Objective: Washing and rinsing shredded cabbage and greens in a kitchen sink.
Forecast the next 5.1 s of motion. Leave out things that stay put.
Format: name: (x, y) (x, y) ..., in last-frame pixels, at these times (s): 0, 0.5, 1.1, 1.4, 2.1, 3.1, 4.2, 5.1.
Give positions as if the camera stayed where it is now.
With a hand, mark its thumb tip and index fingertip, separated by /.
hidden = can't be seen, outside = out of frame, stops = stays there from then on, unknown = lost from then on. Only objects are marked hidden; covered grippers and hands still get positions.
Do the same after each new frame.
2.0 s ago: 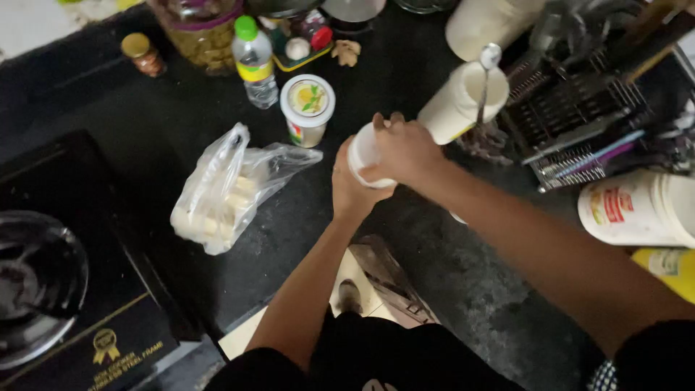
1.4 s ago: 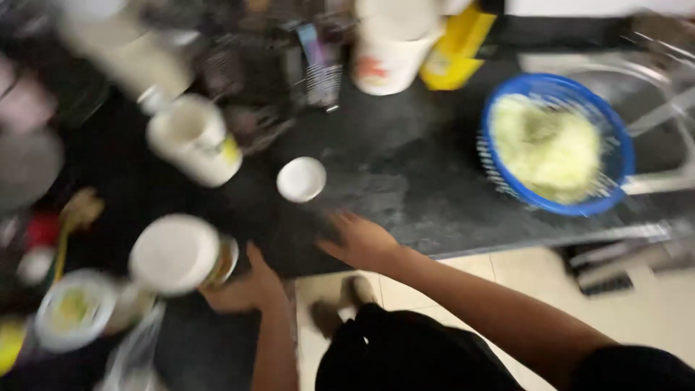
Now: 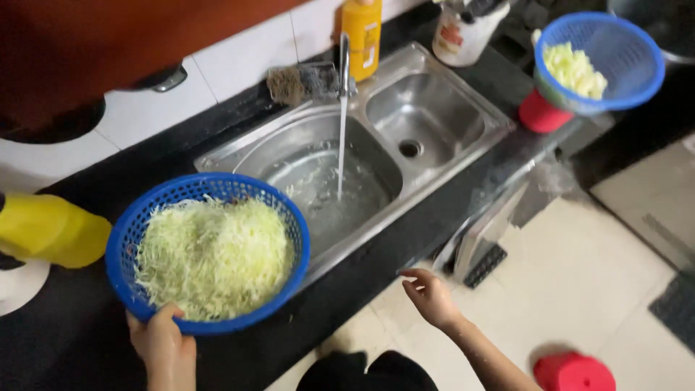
blue plastic colander: (207, 252) (226, 181) (236, 141) (244, 123) (295, 171) (289, 177) (438, 94) (408, 102)
shredded cabbage, greens and carrot: (214, 257) (223, 204) (290, 169) (314, 161) hidden (303, 181) stops
chrome faucet handle: (349, 89) (349, 89) (344, 86) (335, 84) stops
left hand: (180, 309)/(142, 281) (192, 209)/(176, 188) (253, 177)/(237, 149) (275, 168)/(269, 147) (319, 231)/(330, 206) (288, 285)/(265, 273) (307, 239)/(292, 229) (297, 258)/(279, 250)
right hand: (406, 286)/(403, 276) (363, 113)/(360, 109) (346, 79)/(345, 86) (357, 102)/(358, 115) (348, 133)/(330, 154) (336, 151)/(326, 162) (499, 76)/(473, 78) (394, 152)/(394, 146)

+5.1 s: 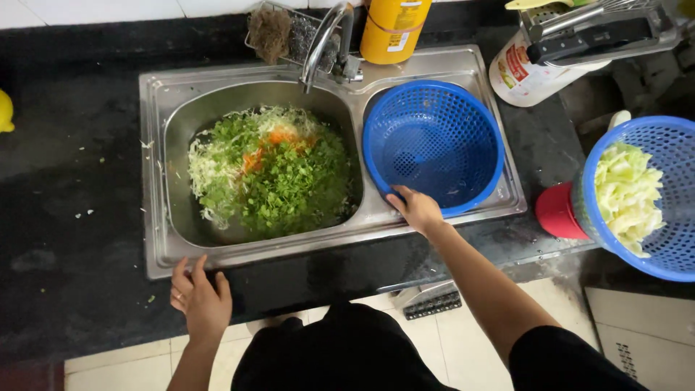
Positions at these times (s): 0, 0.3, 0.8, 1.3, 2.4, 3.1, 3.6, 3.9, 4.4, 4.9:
shredded cabbage, greens and carrot: (271, 172) (271, 172) (271, 172) (265, 184) (289, 178) (262, 186) (282, 182) (278, 184) (276, 177) (239, 186)
left hand: (222, 275)/(204, 258) (213, 264)/(202, 245) (203, 258)/(176, 247) (200, 252)/(179, 246) (205, 251)/(186, 242) (202, 252)/(183, 243) (200, 253)/(180, 244) (200, 253)/(177, 244) (201, 253)/(180, 245) (203, 252)/(185, 243)
right hand: (389, 198)/(394, 187) (373, 202)/(381, 181) (329, 227)/(318, 212) (283, 200)/(273, 189) (320, 197)/(309, 187) (285, 195)/(287, 179) (305, 141)/(316, 131) (307, 162)/(317, 152) (300, 162)/(311, 166) (270, 150)/(259, 129)

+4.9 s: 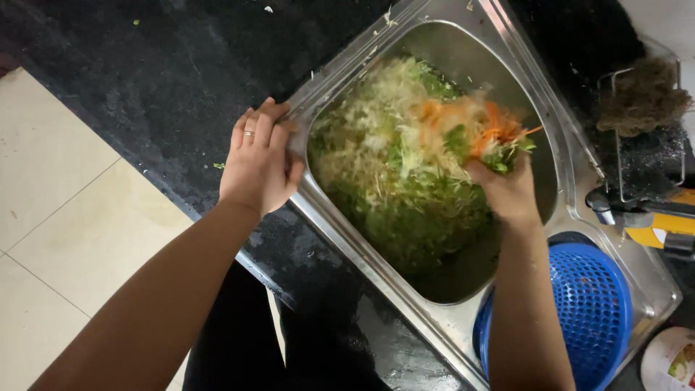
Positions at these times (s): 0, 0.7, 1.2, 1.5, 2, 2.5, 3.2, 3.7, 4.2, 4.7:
left hand: (296, 158)/(291, 127) (297, 154)/(293, 125) (301, 158)/(295, 128) (300, 160)/(295, 129) (298, 157)/(298, 130) (297, 153)/(294, 136) (297, 155)/(294, 138) (297, 155)/(293, 136) (299, 154)/(297, 140) (296, 156)/(296, 142)
right hand: (469, 158)/(485, 125) (489, 165)/(498, 161) (415, 181)/(399, 186) (435, 169)/(434, 154) (465, 169)/(473, 135) (474, 179)/(462, 186) (454, 117)/(426, 112) (493, 114)/(515, 104) (377, 124)/(397, 127) (420, 200)/(438, 197)

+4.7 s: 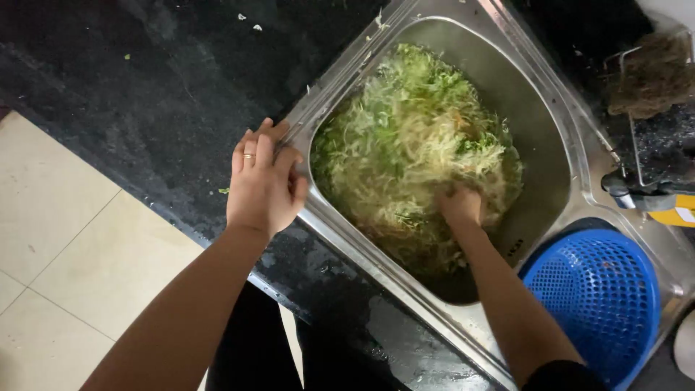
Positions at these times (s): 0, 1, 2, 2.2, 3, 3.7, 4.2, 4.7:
right hand: (433, 194)/(451, 188) (469, 115)/(463, 115) (417, 182)/(421, 198) (418, 141)/(440, 154) (425, 96)/(442, 93) (422, 164)/(444, 149) (374, 147)/(388, 129) (395, 176)/(388, 149)

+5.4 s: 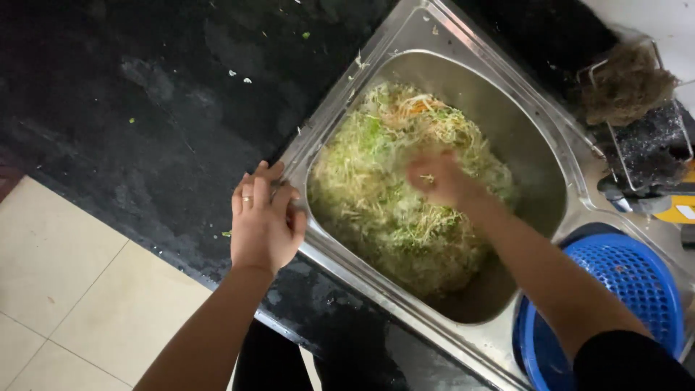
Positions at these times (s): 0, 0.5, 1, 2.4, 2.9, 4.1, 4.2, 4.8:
shredded cabbage, greens and carrot: (407, 187) (416, 190) (422, 184) (414, 168) (423, 172) (410, 172) (411, 161) (408, 159)
right hand: (408, 185)/(399, 173) (376, 167)/(373, 139) (403, 198)/(423, 180) (444, 204)/(429, 213) (490, 168)/(471, 156) (507, 162)/(498, 156) (486, 212)/(476, 188) (413, 182)/(413, 168)

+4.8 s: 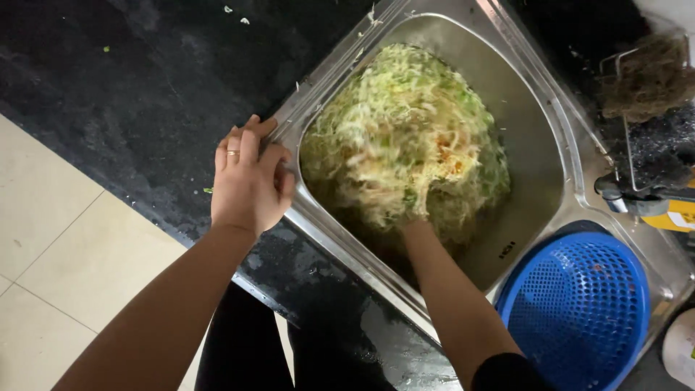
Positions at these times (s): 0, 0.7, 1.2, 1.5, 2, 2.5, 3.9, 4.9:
shredded cabbage, greens and carrot: (404, 147) (408, 152) (406, 159) (403, 153) (401, 158) (405, 150) (409, 152) (404, 167)
right hand: (406, 170)/(407, 158) (475, 167)/(477, 137) (428, 194)/(431, 180) (415, 214)/(418, 195) (426, 221)/(427, 195) (428, 217)/(433, 190) (332, 186)/(343, 157) (440, 229)/(443, 208)

